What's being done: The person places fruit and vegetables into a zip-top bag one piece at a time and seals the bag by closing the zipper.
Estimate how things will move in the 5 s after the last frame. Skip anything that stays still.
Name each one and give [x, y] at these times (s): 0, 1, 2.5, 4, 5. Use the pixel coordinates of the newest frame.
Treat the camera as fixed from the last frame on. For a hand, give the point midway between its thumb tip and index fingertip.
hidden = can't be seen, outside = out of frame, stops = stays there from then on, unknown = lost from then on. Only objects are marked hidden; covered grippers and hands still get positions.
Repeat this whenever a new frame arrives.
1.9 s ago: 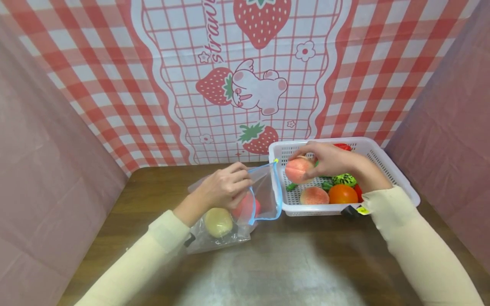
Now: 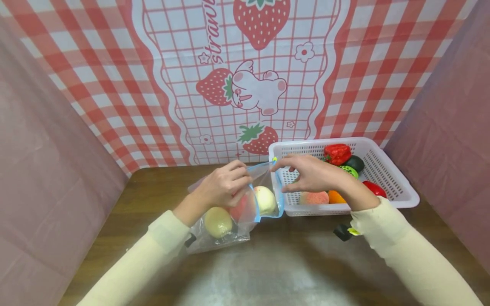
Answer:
pink and cream peach: [315, 198] [315, 198] [307, 183] [262, 181] [249, 187]
right hand: [281, 182] [305, 188] [305, 183] [272, 183] [274, 186]

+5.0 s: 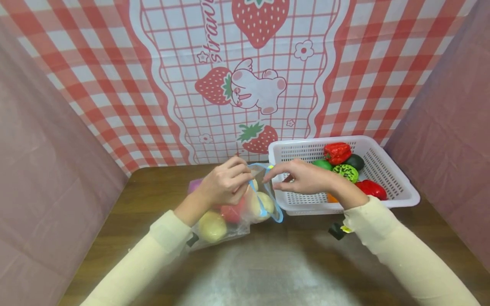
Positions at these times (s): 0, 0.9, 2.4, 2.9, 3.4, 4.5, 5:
clear zip-top bag with blue zipper: [234, 207] [233, 206] [223, 180] [234, 196] [237, 199] stops
pink and cream peach: [261, 206] [261, 206] [241, 184] [258, 196] [260, 202] stops
pink and cream peach: [250, 187] [250, 187] [224, 177] [242, 183] stops
left hand: [255, 178] [244, 171] [210, 139] [239, 170] [239, 176] [236, 180] [236, 180]
right hand: [274, 185] [282, 184] [268, 152] [280, 171] [290, 162] [330, 153] [326, 153]

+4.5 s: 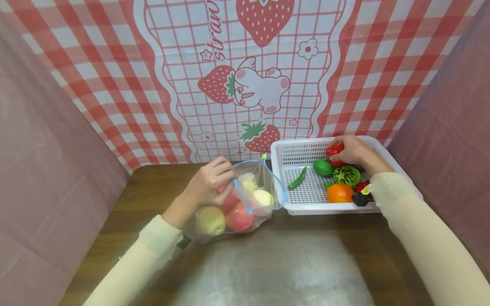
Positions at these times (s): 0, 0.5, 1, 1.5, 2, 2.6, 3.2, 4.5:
wrinkled red bell pepper: [335, 153] [331, 155] [316, 154] [297, 157] [282, 166] [266, 181] [267, 191] [267, 191]
orange: [340, 194] [340, 194] [340, 194] [340, 194] [340, 194] [340, 194] [340, 194] [311, 189]
right hand: [333, 153] [329, 153] [315, 155] [297, 160] [282, 170] [265, 182] [273, 173] [307, 191]

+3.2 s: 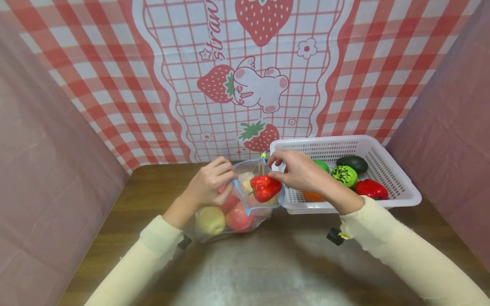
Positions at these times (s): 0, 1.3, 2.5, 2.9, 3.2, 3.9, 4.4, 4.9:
clear zip-top bag with blue zipper: [239, 201] [239, 200] [239, 199] [239, 199] [239, 199] [239, 199] [239, 198] [232, 184]
wrinkled red bell pepper: [265, 188] [265, 188] [265, 188] [265, 188] [265, 188] [265, 188] [265, 188] [253, 174]
orange: [313, 196] [310, 189] [300, 168] [278, 166] [262, 168] [248, 175] [247, 175] [219, 173]
left hand: [239, 179] [247, 184] [245, 180] [243, 183] [244, 183] [242, 180] [240, 179] [211, 154]
right hand: [272, 172] [306, 191] [300, 170] [282, 169] [268, 170] [265, 176] [288, 186] [284, 156]

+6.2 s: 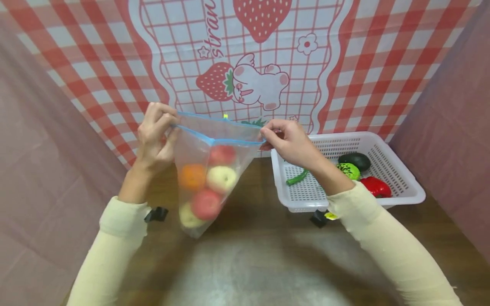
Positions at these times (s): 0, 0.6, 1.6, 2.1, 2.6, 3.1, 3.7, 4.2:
clear zip-top bag with blue zipper: [212, 170] [234, 183] [242, 193] stops
wrinkled red bell pepper: [223, 156] [244, 159] [256, 169] stops
orange: [192, 177] [220, 183] [237, 190] stops
small green striped watermelon: [348, 172] [348, 172] [348, 172] [347, 176] [344, 177] [326, 161] [284, 158] [262, 173]
left hand: [186, 129] [229, 167] [236, 178] stops
right hand: [264, 137] [287, 151] [309, 161] [334, 172] [337, 175] [319, 160] [283, 155] [268, 166]

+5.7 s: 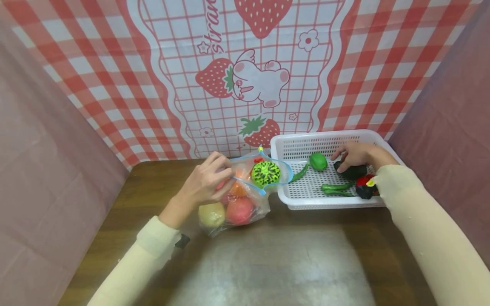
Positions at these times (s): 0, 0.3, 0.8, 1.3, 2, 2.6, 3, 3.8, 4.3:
dark green avocado: [351, 170] [349, 169] [335, 161] [304, 153] [269, 159] [263, 176] [260, 181] [256, 182] [256, 182]
left hand: [238, 178] [238, 178] [238, 177] [240, 179] [240, 176] [244, 172] [246, 173] [243, 174] [242, 174]
right hand: [337, 165] [339, 165] [326, 156] [300, 146] [271, 148] [267, 173] [258, 173] [291, 152] [305, 154]

